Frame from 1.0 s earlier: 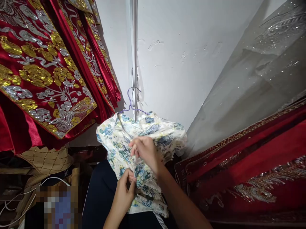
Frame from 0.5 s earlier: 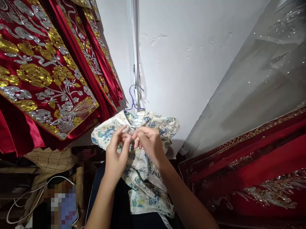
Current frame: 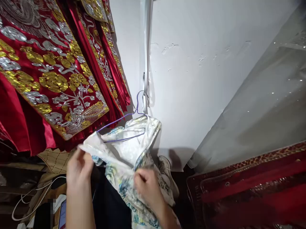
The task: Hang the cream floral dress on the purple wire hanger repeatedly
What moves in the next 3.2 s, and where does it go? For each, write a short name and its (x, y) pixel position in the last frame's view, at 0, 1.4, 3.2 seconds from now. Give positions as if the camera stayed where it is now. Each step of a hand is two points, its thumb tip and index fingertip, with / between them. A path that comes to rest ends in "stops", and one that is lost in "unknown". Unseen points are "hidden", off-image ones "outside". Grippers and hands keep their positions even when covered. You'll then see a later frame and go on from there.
cream floral dress: (136, 167) (143, 195) (141, 186)
left hand: (86, 147)/(88, 142) (140, 191)/(145, 181) (108, 170)/(110, 172)
right hand: (135, 176)/(138, 186) (139, 187)/(140, 177) (164, 145)/(164, 146)

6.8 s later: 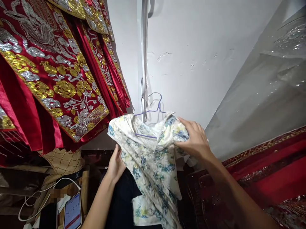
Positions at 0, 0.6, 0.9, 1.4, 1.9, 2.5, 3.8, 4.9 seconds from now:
cream floral dress: (151, 164) (147, 172) (137, 169) (145, 163) (151, 162) (157, 166) (152, 194) (147, 177)
right hand: (174, 139)/(177, 118) (182, 158)/(189, 153) (143, 172)/(147, 182) (148, 178)/(150, 193) (156, 145)/(153, 152) (155, 135)/(150, 141) (142, 184)/(138, 169) (164, 150)/(166, 151)

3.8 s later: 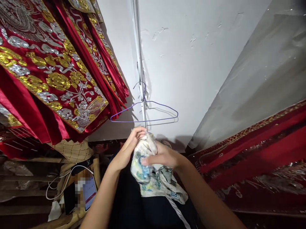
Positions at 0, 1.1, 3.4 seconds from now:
cream floral dress: (153, 170) (149, 159) (173, 140)
left hand: (141, 139)/(149, 134) (118, 133)/(118, 134) (132, 106)/(132, 106)
right hand: (143, 163)/(140, 151) (164, 134)/(167, 135) unknown

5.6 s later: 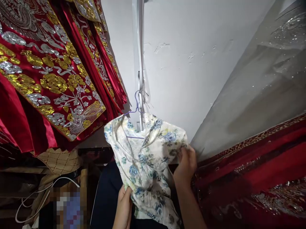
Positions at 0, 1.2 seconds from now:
cream floral dress: (147, 165) (155, 161)
right hand: (182, 150)/(182, 147) (142, 186)/(146, 201)

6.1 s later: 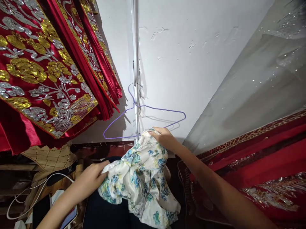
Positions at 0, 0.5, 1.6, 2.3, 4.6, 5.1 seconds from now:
cream floral dress: (142, 178) (146, 169) (140, 175) (143, 174) (108, 183) (137, 155)
purple wire hanger: (141, 117) (141, 117) (141, 117) (141, 117) (110, 134) (134, 107)
left hand: (106, 170)/(111, 167) (100, 136)/(104, 134) (91, 125)/(92, 117) (90, 129)/(97, 121) (127, 124)/(128, 133) (125, 156)/(124, 149)
right hand: (151, 131)/(155, 136) (160, 129)/(163, 135) (147, 136)/(158, 142) (153, 133)/(160, 140) (145, 162)/(142, 134) (163, 133)/(159, 109)

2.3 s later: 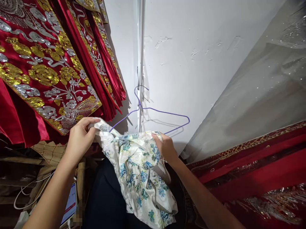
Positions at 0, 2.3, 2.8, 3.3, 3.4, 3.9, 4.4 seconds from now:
cream floral dress: (141, 175) (107, 181) (137, 156) (130, 165) (126, 165) (126, 162) (142, 160)
purple wire hanger: (146, 118) (113, 134) (135, 111) stops
left hand: (94, 129)/(101, 122) (128, 126)/(129, 135) (125, 157)/(125, 151) (115, 183)/(123, 175) (116, 187)/(121, 177) (106, 184)/(87, 176) unknown
right hand: (153, 136)/(160, 143) (144, 164)/(142, 136) (163, 137)/(160, 113) (136, 172)/(135, 177) (132, 172)/(133, 180) (142, 178)/(146, 191) (140, 166)/(139, 173)

